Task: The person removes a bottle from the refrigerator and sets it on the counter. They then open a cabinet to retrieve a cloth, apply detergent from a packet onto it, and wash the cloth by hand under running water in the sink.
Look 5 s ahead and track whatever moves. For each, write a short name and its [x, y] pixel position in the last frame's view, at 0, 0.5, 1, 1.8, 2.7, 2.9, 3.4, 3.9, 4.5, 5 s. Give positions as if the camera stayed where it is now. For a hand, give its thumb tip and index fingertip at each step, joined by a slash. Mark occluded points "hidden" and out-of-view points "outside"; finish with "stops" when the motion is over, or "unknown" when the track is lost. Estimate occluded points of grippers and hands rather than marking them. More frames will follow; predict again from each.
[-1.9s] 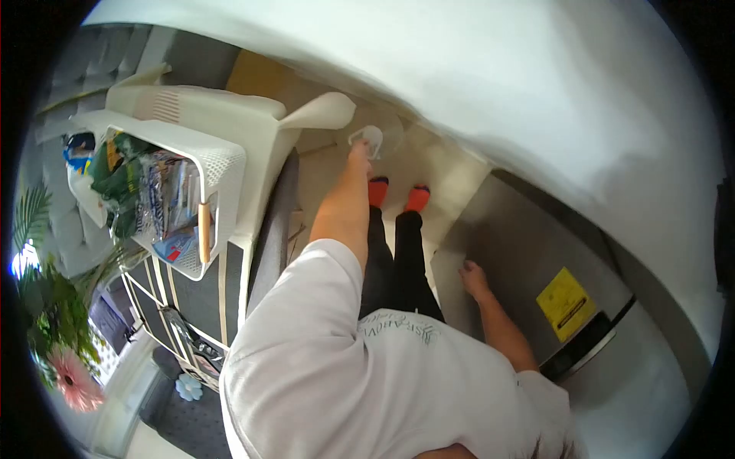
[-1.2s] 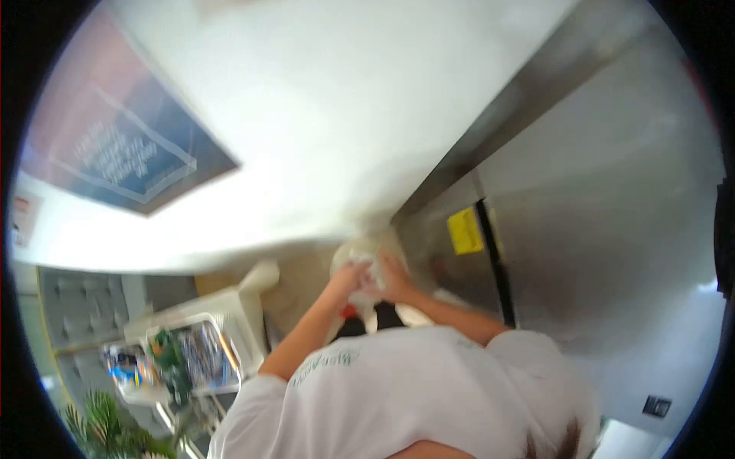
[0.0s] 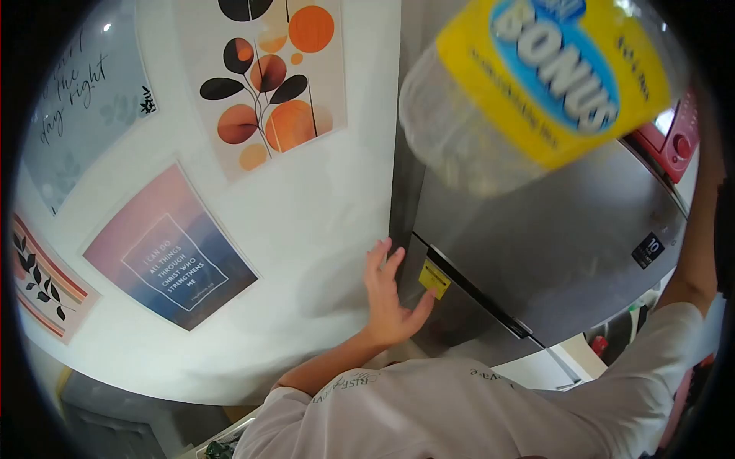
large clear water jug with yellow label: [540, 75] outside [467, 33] [417, 110] [397, 230] [393, 249] [387, 270] [383, 289] [387, 294] hidden
left hand: [428, 289]/[401, 252] [374, 275]/[339, 244] unknown

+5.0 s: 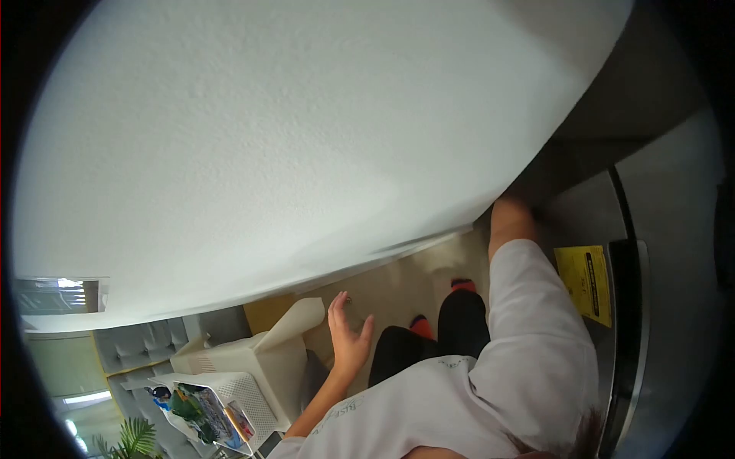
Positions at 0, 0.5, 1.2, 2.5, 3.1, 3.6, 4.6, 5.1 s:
lower refrigerator door with yellow sticker: [574, 258] [574, 258] [556, 321] [464, 420] [457, 415] [457, 420] [475, 417] [467, 418]
brown glass beer bottle: hidden hidden hidden [391, 430] [383, 432] [377, 433] [393, 441] outside
left hand: [371, 319]/[347, 295] [468, 354]/[464, 293] [616, 235]/[550, 182] [322, 454]/[330, 445] [323, 456]/[328, 446] stops
right hand: [485, 182]/[489, 180] [491, 318]/[491, 313] [568, 342]/[623, 300] [478, 411]/[492, 372] [407, 416]/[413, 376] [409, 388]/[416, 377] [427, 360]/[438, 349] [420, 394]/[428, 380]

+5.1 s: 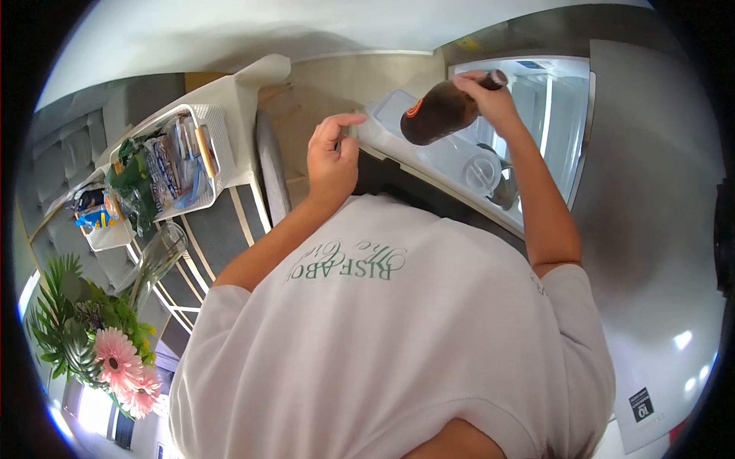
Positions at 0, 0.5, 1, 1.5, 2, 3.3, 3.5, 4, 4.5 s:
lower refrigerator door with yellow sticker: [436, 166] [441, 161] [435, 158] [438, 163] [460, 150] [521, 145] [521, 151] [516, 172] [517, 126]
brown glass beer bottle: [446, 110] [557, 132] [532, 128] [538, 146] [600, 218] [513, 390] [514, 380] [516, 366] [517, 384]
left hand: [348, 143]/[360, 125] [345, 150]/[359, 133] [326, 183]/[346, 171] [334, 162]/[352, 150] [372, 106]/[383, 97] [557, 170]/[535, 147] [563, 191]/[538, 172] [568, 194]/[548, 187] [628, 116]/[609, 77]
right hand: [459, 81]/[457, 81] [587, 139]/[588, 128] [550, 148]/[551, 139] [542, 163]/[549, 155] [635, 260]/[636, 250] [526, 405]/[521, 403] [529, 395]/[521, 394] [531, 384]/[523, 384] [537, 401]/[530, 413]

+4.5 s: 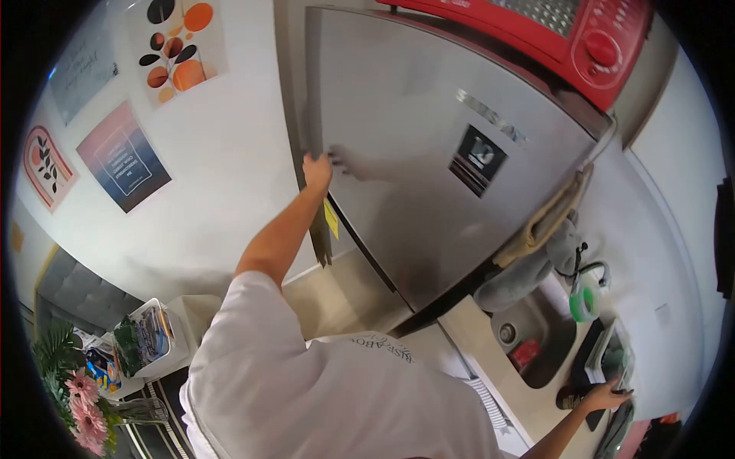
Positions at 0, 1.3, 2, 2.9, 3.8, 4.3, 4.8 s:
lower refrigerator door with yellow sticker: [322, 229] [343, 256] stops
silver freezer door: [431, 149] [245, 145] [237, 286] [221, 134] [364, 140] [258, 205] [390, 348]
left hand: [323, 154]/[313, 155] [181, 204]/[190, 169] [154, 264]/[167, 229] [183, 207]/[187, 172] [230, 134]/[236, 131] [157, 226]/[170, 183] [230, 140]/[240, 147]
right hand: [622, 374]/[634, 390] outside unknown

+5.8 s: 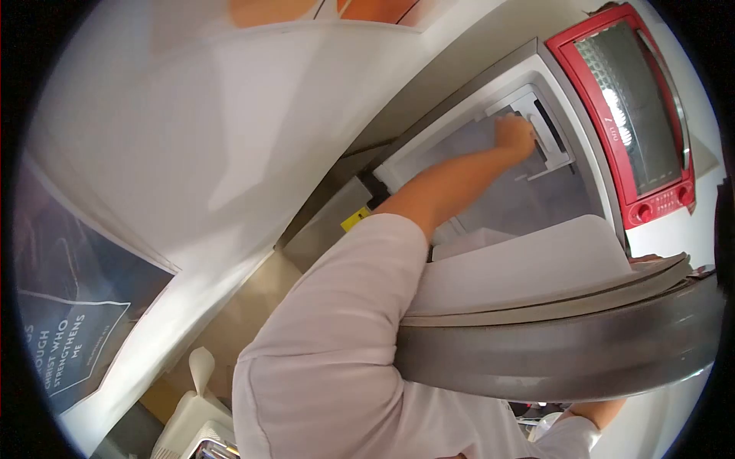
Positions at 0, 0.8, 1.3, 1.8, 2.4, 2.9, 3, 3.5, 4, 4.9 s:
wide white cabinet door: hidden hidden hidden [636, 266] [636, 266] [645, 266] [646, 272] [652, 303] [654, 293] [651, 285]
narrow white cabinet door: hidden hidden hidden [640, 308] [640, 308] [640, 308] [640, 308] [641, 309] [651, 318] [623, 359]

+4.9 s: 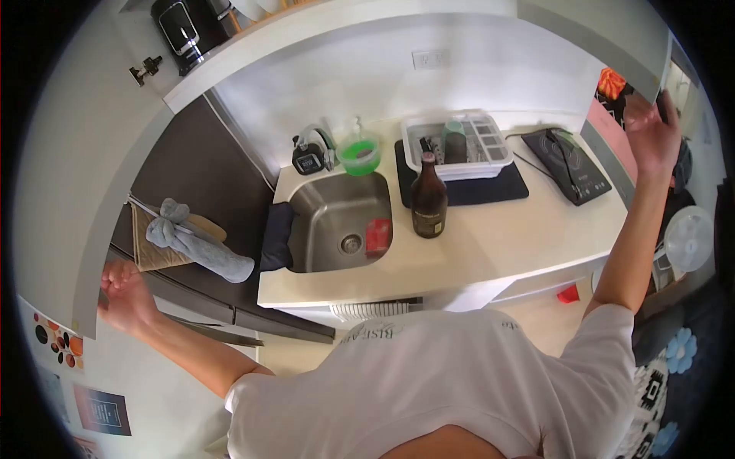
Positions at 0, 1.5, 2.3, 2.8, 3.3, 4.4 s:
brown glass beer bottle: [428, 199] [428, 199] [428, 199] [428, 199] [421, 197] [473, 220]
wide white cabinet door: [75, 172] [52, 134] hidden hidden hidden hidden
left hand: [91, 292]/[97, 278] [108, 274]/[107, 248] outside/[172, 440] [153, 317]/[143, 287] [228, 216]/[231, 207] [512, 280]/[515, 275]
right hand: [661, 99]/[652, 97] [637, 152]/[617, 104] [522, 442]/outside [351, 389]/[215, 414] [409, 214]/[445, 188] [501, 371]/[514, 365]

